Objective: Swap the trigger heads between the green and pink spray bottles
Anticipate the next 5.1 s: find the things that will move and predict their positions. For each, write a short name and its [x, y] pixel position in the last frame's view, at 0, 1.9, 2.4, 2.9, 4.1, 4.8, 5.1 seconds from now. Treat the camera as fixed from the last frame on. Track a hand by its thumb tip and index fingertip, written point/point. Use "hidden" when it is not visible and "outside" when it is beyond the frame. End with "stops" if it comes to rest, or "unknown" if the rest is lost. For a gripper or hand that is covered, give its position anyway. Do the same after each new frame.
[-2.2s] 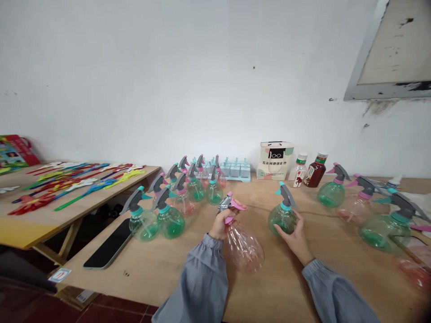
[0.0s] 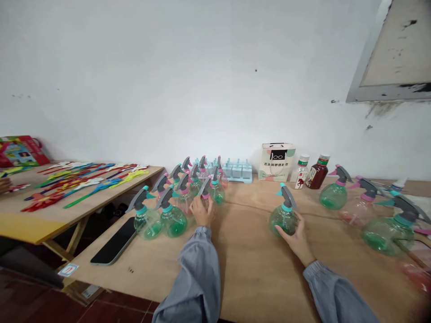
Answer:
green spray bottle with teal and grey trigger: [284, 217] [258, 235] [248, 236] hidden [246, 243] [247, 246] [237, 242]
pink spray bottle with pink and grey trigger: [418, 269] hidden [303, 235] [278, 224] stops
left hand: [209, 198]/[205, 196] [263, 227]/[245, 199] [256, 223]/[249, 200] unknown

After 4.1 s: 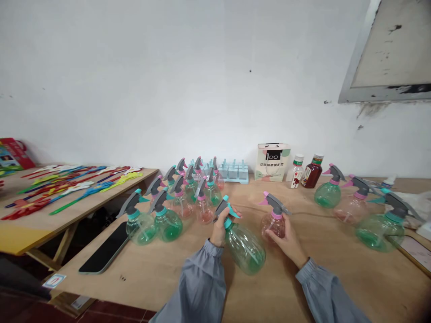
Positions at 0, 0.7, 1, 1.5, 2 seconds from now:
green spray bottle with teal and grey trigger: [243, 245] [244, 248] [234, 243] [194, 232] [194, 232]
left hand: [230, 207]/[236, 212] [236, 212]/[242, 216] [236, 214]/[240, 215] [192, 208]/[182, 205] [187, 216]/[176, 208]

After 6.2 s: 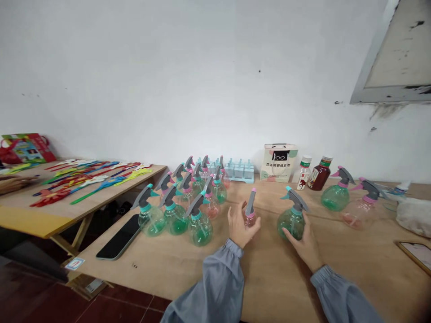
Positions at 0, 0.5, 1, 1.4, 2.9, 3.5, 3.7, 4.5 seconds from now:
pink spray bottle with pink and grey trigger: [250, 218] [240, 185] [239, 173] stops
green spray bottle with teal and grey trigger: [292, 220] [292, 221] [290, 221] [286, 220] [251, 228] [253, 236] stops
pink spray bottle with pink and grey trigger: [361, 209] [361, 209] [361, 209] [361, 209] [310, 215] [298, 215] stops
left hand: [256, 221]/[248, 204] [246, 188]/[237, 179] [244, 179]/[236, 172] [251, 182]/[248, 176] [249, 206]/[251, 202] [245, 209]/[248, 211] [249, 209]/[251, 208] [243, 209]/[245, 209]
right hand: [285, 228]/[302, 211] [285, 227]/[301, 211] [283, 229]/[298, 212] [279, 228]/[294, 211] [299, 223]/[316, 216] [289, 224]/[305, 215] stops

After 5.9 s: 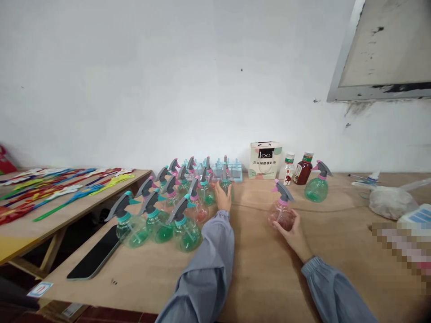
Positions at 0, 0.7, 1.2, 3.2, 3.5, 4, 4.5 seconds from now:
pink spray bottle with pink and grey trigger: hidden [245, 230] [240, 236] [243, 241] stops
green spray bottle with pink and grey trigger: [317, 186] [317, 186] [318, 185] [279, 215] stops
left hand: [229, 185]/[220, 180] [252, 213]/[241, 198] [246, 211]/[243, 203] [238, 214]/[238, 212] [240, 216]/[238, 215] [235, 216]/[236, 212] [235, 215]/[234, 213]

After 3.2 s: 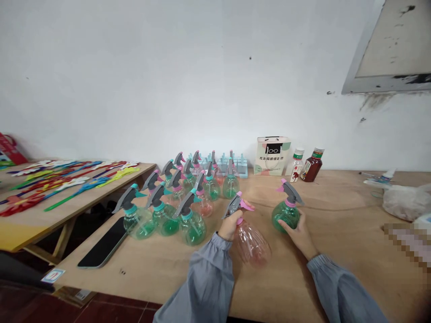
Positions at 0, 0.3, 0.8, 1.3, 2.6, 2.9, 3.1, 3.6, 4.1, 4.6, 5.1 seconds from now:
pink spray bottle with pink and grey trigger: [251, 239] [251, 240] [250, 241] [250, 241] [230, 204] [231, 206] [230, 209] [230, 207] stops
green spray bottle with pink and grey trigger: [286, 213] [286, 212] [287, 213] [286, 213] [287, 214] [286, 215] [284, 214] [279, 227] [271, 234] stops
left hand: [246, 211]/[246, 209] [248, 212]/[246, 212] [243, 213]/[243, 209] [243, 211]/[241, 210] [238, 184]/[233, 180] [238, 192]/[226, 180] [236, 200]/[224, 188] [234, 201]/[228, 194] [236, 204]/[227, 195] stops
right hand: [279, 219]/[293, 209] [279, 219]/[293, 209] [279, 220]/[293, 209] [279, 219]/[293, 209] [286, 206]/[296, 192] [278, 194]/[275, 183] [276, 197]/[275, 184] [289, 193]/[280, 194] [278, 201]/[274, 196] [274, 207]/[273, 204] [276, 204]/[279, 204]

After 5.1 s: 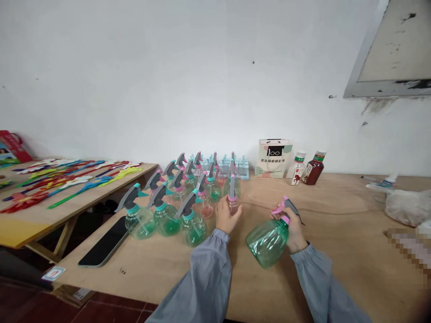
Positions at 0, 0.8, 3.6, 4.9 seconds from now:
green spray bottle with teal and grey trigger: [234, 182] [234, 182] [234, 182] [240, 201]
pink spray bottle with pink and grey trigger: [232, 205] [232, 205] [240, 210] [276, 241]
green spray bottle with pink and grey trigger: [270, 239] [272, 240] [329, 188] [329, 188]
left hand: [238, 206]/[230, 196] [238, 206]/[230, 196] [241, 211]/[240, 200] [245, 199]/[234, 192]
right hand: [277, 206]/[280, 206] [281, 204]/[281, 204] [324, 205]/[347, 203] [281, 210]/[274, 204]

